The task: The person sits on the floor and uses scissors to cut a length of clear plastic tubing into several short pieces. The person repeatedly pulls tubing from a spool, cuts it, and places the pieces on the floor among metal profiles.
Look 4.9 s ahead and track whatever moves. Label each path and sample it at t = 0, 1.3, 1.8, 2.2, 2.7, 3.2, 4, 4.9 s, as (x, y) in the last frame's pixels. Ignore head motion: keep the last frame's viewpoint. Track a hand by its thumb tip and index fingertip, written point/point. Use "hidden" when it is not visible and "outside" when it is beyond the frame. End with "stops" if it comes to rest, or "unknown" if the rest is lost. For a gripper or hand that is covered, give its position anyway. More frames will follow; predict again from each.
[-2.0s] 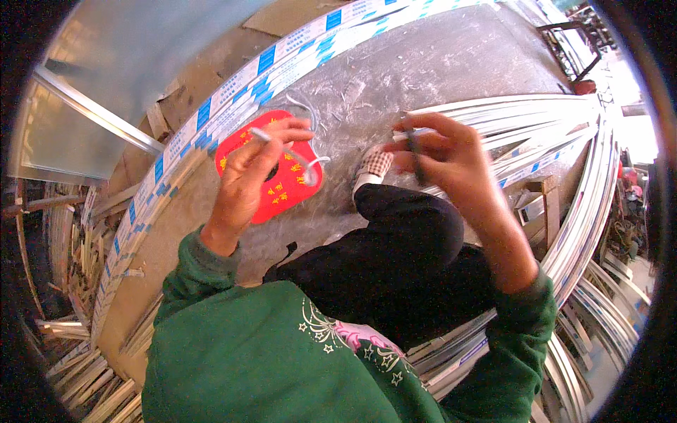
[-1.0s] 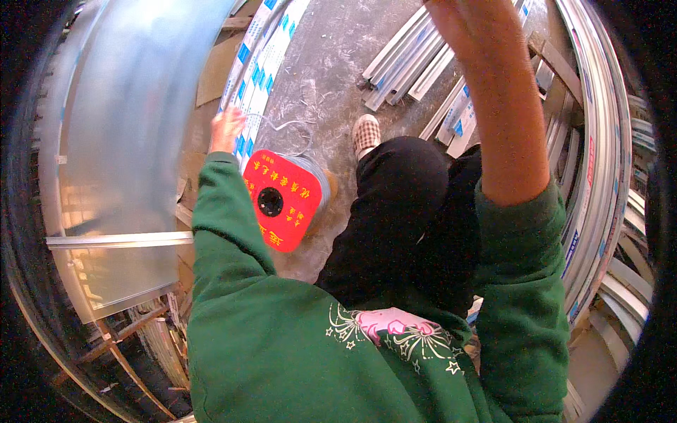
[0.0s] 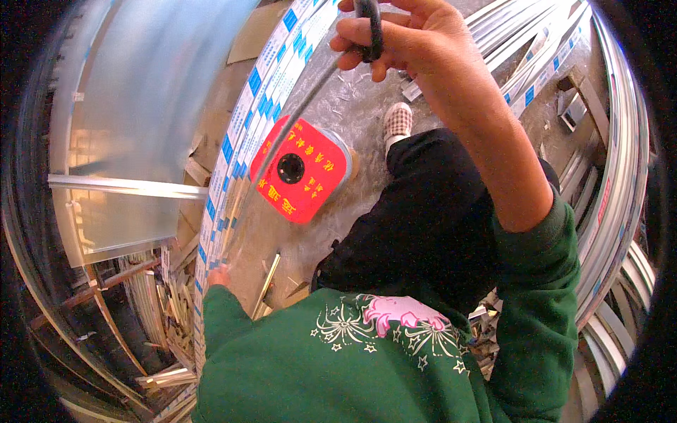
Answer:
black-handled scissors: (370, 23) (378, 8) (377, 18) (379, 25) (373, 33) (389, 33) (382, 35) (385, 30)
left hand: (227, 267)/(221, 273) (356, 102)/(348, 109) (251, 103)/(258, 107) (219, 181)/(226, 185) (266, 219)/(272, 223) (241, 228)/(241, 234) (344, 198)/(342, 200) (342, 142)/(341, 142)
right hand: (347, 19)/(348, 16) (375, 5)/outside (365, 16)/(362, 5) (349, 23)/(358, 14) (348, 32)/(358, 18) (362, 30)/(373, 17) (373, 31)/(368, 21) (382, 30)/(377, 19)

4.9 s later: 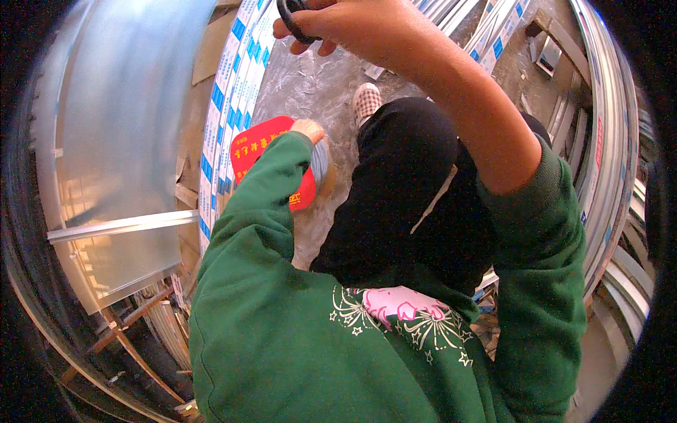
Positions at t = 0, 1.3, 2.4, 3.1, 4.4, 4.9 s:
red spool of grey sealing strip: (273, 162) (273, 162) (292, 164) (280, 162) (207, 43) hidden
black-handled scissors: (292, 17) outside (318, 1) (422, 4) (503, 145) (562, 120)
left hand: (317, 135)/(315, 136) (312, 132)/(312, 130) (293, 119)/(300, 107) (272, 164)/(271, 162) (127, 30)/(150, 51) unknown
right hand: (285, 19)/(284, 9) outside (314, 3)/outside outside (500, 152)/(491, 148) (620, 306)/(615, 306)

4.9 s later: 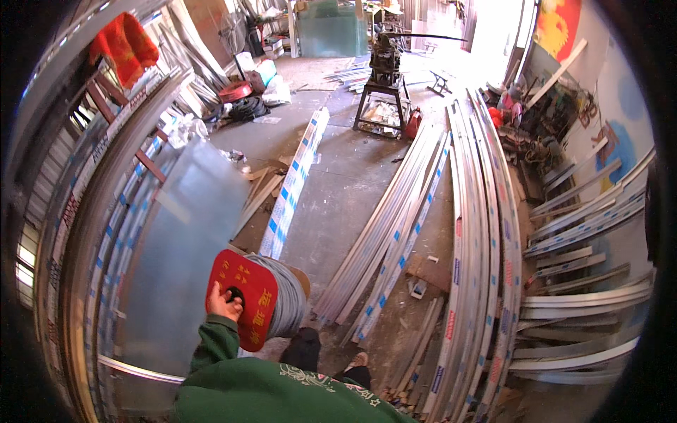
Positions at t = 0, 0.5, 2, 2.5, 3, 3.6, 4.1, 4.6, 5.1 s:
red spool of grey sealing strip: (254, 299) (230, 219) (277, 85) (284, 60) (289, 51) (291, 39) (292, 33) (307, 15) (330, 11)
black-handled scissors: (382, 355) (400, 346) (394, 171) (369, 99) (354, 59) (357, 45) (352, 44) (355, 52) (359, 33)
left hand: (214, 280)/(227, 292) (215, 231)/(226, 242) (246, 108)/(254, 110) (254, 78)/(262, 79) (266, 66)/(273, 68) (268, 49)/(276, 49) (277, 42)/(282, 42) (296, 21)/(301, 23) (326, 16)/(328, 19)
right hand: (457, 403)/(455, 404) (406, 341)/(401, 343) (396, 167)/(394, 168) (368, 99)/(367, 101) (354, 57)/(353, 60) (356, 44)/(356, 46) (352, 42)/(352, 44) (356, 51)/(355, 52) (359, 33)/(359, 34)

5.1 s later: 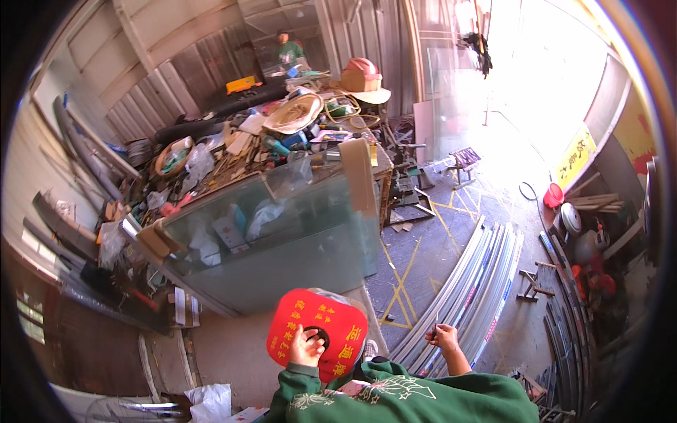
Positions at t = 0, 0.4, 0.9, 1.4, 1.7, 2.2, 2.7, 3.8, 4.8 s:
red spool of grey sealing strip: (318, 333) (376, 275) (430, 224) (435, 209) (437, 211) (450, 209) (432, 144) (323, 75) (323, 75)
black-handled scissors: (435, 330) (450, 369) (494, 320) (480, 342) (499, 322) (512, 295) hidden (481, 176) (372, 133)
left hand: (296, 326)/(314, 333) (371, 256)/(379, 270) (425, 199)/(433, 211) (437, 184)/(441, 197) (438, 188)/(441, 200) (453, 189)/(457, 200) (422, 117)/(432, 126) (338, 78)/(348, 76) (430, 145)/(430, 151)
right hand: (436, 328)/(433, 329) (455, 363)/(451, 366) (491, 324)/(488, 327) (485, 340)/(480, 343) (500, 330)/(496, 332) (511, 307)/(508, 311) (511, 306)/(510, 310) (487, 200)/(485, 204) (455, 147)/(451, 149)

